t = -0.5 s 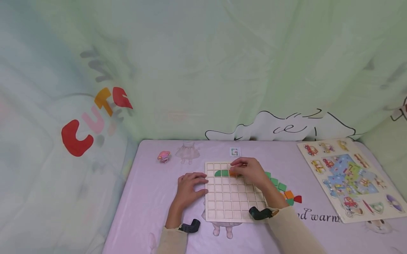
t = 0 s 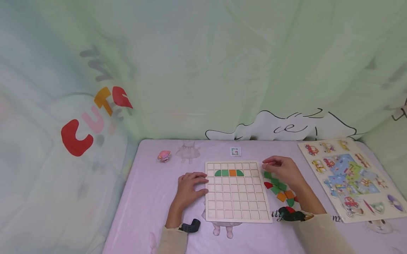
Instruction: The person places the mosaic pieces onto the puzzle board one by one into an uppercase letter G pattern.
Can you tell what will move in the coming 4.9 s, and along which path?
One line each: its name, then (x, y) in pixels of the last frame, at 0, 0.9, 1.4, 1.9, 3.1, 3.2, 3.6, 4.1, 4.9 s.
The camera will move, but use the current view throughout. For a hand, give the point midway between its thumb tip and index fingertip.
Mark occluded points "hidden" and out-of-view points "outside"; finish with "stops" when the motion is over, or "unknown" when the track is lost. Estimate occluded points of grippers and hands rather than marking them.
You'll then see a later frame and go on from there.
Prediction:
green square tile: (275, 181) (275, 181) (274, 181) (273, 181) (247, 178) (243, 178) (229, 179) (217, 180) (218, 180)
right hand: (272, 164) (282, 178) (283, 181) (284, 182) (255, 176) (252, 176) (238, 177) (228, 179) (228, 178)

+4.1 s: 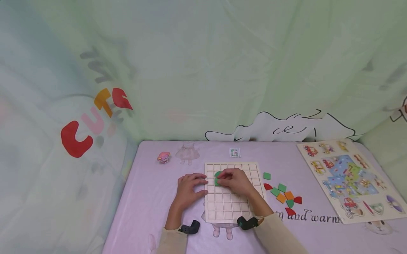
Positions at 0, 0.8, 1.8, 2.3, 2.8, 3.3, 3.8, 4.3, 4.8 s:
orange square tile: (289, 195) (289, 195) (289, 195) (289, 195) (289, 195) (289, 195) (289, 196) (289, 195) (279, 188)
right hand: (227, 180) (227, 179) (227, 179) (232, 177) (260, 176) (293, 188) (298, 193) (299, 194) (286, 187)

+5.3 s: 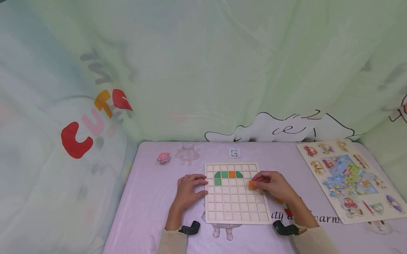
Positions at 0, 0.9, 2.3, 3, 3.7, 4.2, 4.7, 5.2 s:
orange square tile: (252, 185) (219, 187) stops
right hand: (261, 182) (230, 184) (228, 187) (229, 188) (241, 184) (277, 179) (290, 184) (290, 186)

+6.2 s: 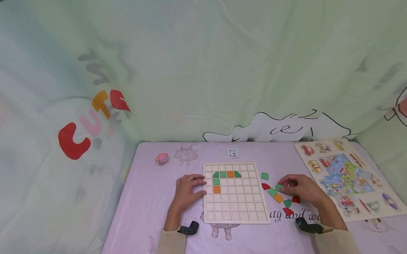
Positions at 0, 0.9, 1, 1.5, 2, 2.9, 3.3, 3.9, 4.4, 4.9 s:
green square tile: (279, 188) (274, 180) (269, 180) (237, 187) (219, 194) (217, 198) stops
right hand: (287, 187) (283, 177) (278, 177) (247, 185) (230, 191) (227, 195) (227, 196) (230, 195) (255, 185) (273, 184)

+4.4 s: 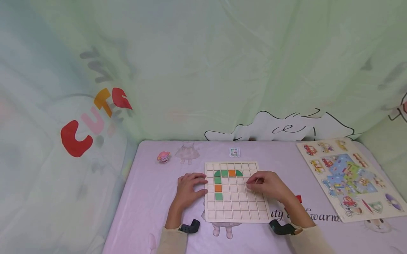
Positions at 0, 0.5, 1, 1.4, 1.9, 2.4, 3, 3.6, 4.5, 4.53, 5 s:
red quarter-circle tile: (267, 186) (267, 186) (267, 185) (268, 185) (270, 181) (266, 177) (239, 184) (223, 198) (219, 204) stops
right hand: (256, 184) (275, 183) (275, 186) (277, 186) (276, 184) (271, 180) (245, 185) (230, 199) (228, 203) stops

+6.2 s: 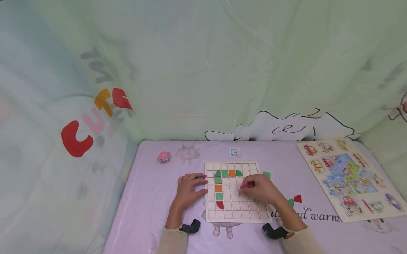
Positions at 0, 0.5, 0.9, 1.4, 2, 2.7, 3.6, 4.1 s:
green square tile: (275, 193) (275, 193) (274, 193) (274, 194) (271, 190) (245, 193) (227, 204) (228, 205)
right hand: (250, 190) (279, 186) (282, 190) (284, 192) (280, 189) (255, 192) (237, 201) (238, 203)

